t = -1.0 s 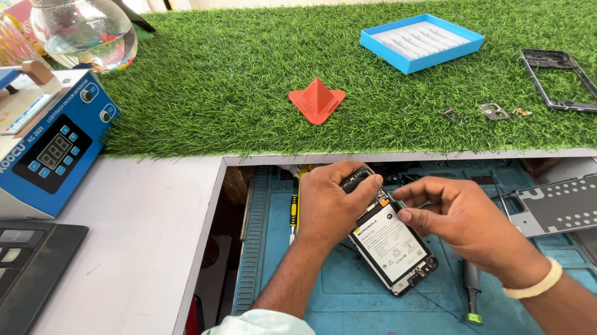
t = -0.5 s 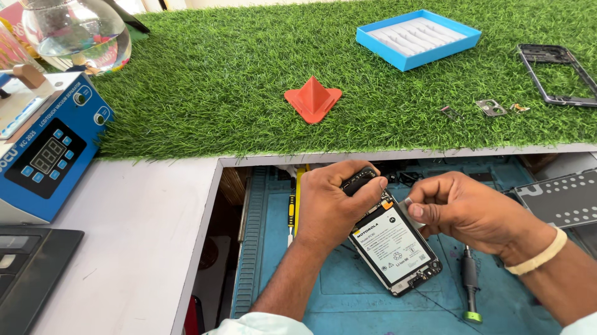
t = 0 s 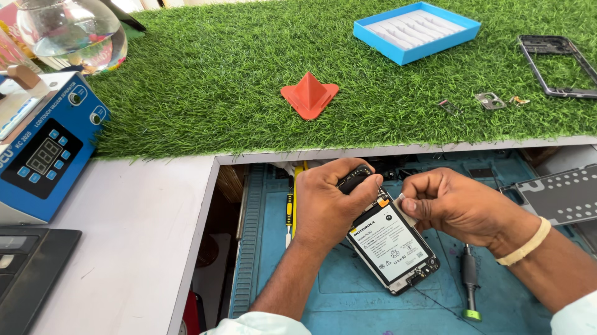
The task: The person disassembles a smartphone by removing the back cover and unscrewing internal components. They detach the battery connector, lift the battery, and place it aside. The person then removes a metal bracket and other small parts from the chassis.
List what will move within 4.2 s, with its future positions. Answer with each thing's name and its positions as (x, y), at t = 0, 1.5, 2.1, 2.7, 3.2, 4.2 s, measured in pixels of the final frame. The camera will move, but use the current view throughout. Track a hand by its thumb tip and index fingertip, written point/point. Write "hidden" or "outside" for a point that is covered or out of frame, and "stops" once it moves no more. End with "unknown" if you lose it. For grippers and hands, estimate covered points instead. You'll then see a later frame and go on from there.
thin flat metal pry blade: (406, 210) hidden (418, 219) (410, 221) (433, 226) (413, 217)
left hand: (378, 179)/(371, 174) (372, 171)/(363, 169) (373, 169)/(363, 170) (370, 170)/(361, 170) (390, 177)/(382, 170) (374, 173)/(366, 171)
right hand: (405, 203)/(412, 213) (501, 196)/(511, 191) (428, 226)/(427, 212) (411, 229)/(417, 215) (433, 227)/(432, 229) (417, 228)/(429, 228)

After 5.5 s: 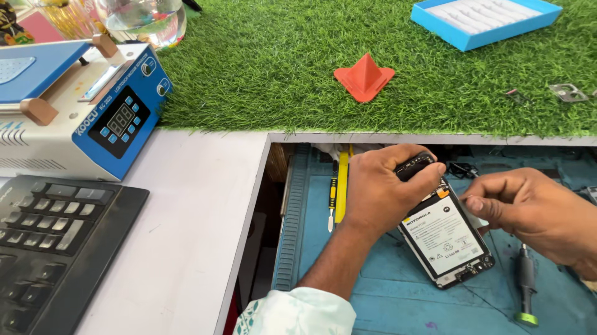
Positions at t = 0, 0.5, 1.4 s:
opened Motorola smartphone with exposed battery: (438, 224) (431, 231) (427, 241)
thin flat metal pry blade: (475, 216) (457, 215) (476, 229)
left hand: (441, 169)/(430, 157) (425, 172)/(417, 166) (418, 301)/(409, 285)
right hand: (467, 205)/(460, 212) (444, 204)/(449, 218) (487, 227)/(477, 211)

